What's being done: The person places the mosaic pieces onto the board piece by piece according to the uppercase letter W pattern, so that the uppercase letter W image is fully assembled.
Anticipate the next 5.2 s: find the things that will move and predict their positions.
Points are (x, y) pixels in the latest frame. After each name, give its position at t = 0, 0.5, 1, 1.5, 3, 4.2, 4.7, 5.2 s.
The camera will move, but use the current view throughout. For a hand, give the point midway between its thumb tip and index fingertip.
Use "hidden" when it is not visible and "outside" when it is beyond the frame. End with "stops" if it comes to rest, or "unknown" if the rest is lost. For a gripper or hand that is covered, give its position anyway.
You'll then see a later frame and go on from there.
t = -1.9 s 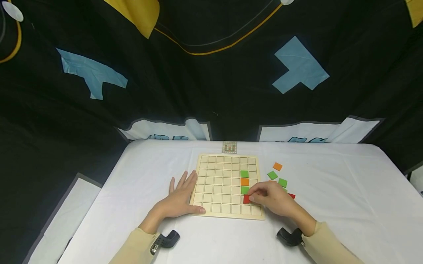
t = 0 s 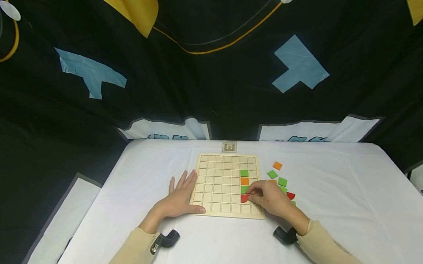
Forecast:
green square tile: (294, 203) (294, 203) (294, 203) (294, 203) (290, 204) (271, 195) (258, 195) (249, 195)
right hand: (243, 196) (264, 190) (280, 193) (285, 202) (286, 205) (267, 196) (254, 195) (244, 196)

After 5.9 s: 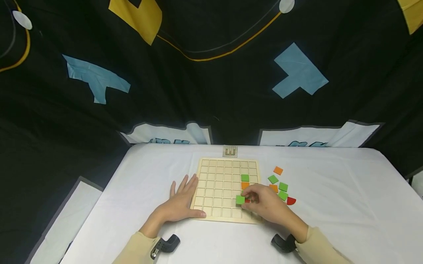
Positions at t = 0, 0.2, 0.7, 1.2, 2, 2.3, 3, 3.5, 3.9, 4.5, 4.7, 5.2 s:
right hand: (236, 201) (235, 201) (234, 203) (233, 203) (241, 200) (251, 197) (269, 197) (275, 202) (277, 205) (277, 206) (278, 204) (277, 199)

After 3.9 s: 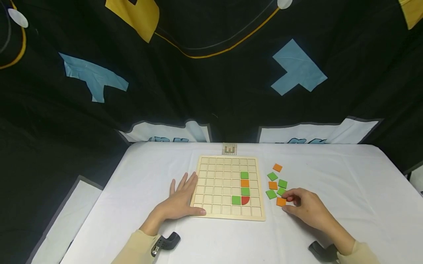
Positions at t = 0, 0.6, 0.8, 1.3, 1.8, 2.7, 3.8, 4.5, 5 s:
orange square tile: (281, 202) (281, 202) (282, 200) (281, 194) (271, 191) (252, 192) (235, 196) (228, 198) (227, 199)
right hand: (276, 202) (276, 203) (277, 201) (276, 196) (267, 193) (248, 193) (230, 197) (224, 198) (223, 198)

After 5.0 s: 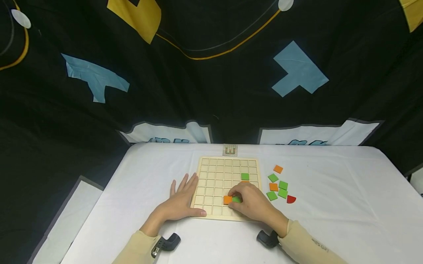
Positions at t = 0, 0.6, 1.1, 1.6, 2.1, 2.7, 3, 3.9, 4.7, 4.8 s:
right hand: (224, 200) (223, 201) (231, 195) (249, 189) (268, 189) (276, 192) (277, 194) (277, 194) (272, 189) (271, 189)

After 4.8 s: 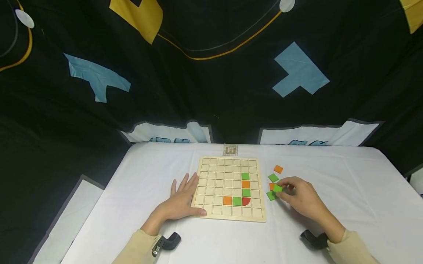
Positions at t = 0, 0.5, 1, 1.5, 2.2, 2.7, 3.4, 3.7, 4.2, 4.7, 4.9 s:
green square tile: (278, 188) (269, 187) (259, 187) (248, 188) (236, 188) (231, 189) (228, 190) stops
right hand: (271, 189) (263, 187) (253, 187) (242, 188) (230, 188) (225, 188) (222, 190) (222, 190) (221, 190) (228, 186) (235, 183)

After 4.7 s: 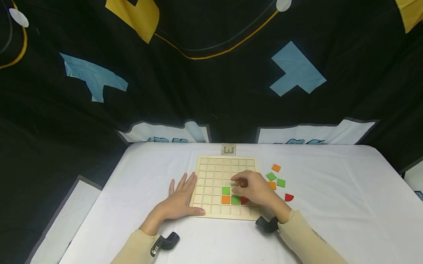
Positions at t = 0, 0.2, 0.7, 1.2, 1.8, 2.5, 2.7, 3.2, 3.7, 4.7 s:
orange square tile: (272, 186) (272, 186) (272, 186) (272, 186) (272, 186) (272, 186) (272, 186) (272, 185) (270, 184) (252, 183)
right hand: (226, 185) (233, 182) (250, 182) (261, 181) (267, 183) (268, 184) (267, 185) (267, 185) (266, 183) (248, 182)

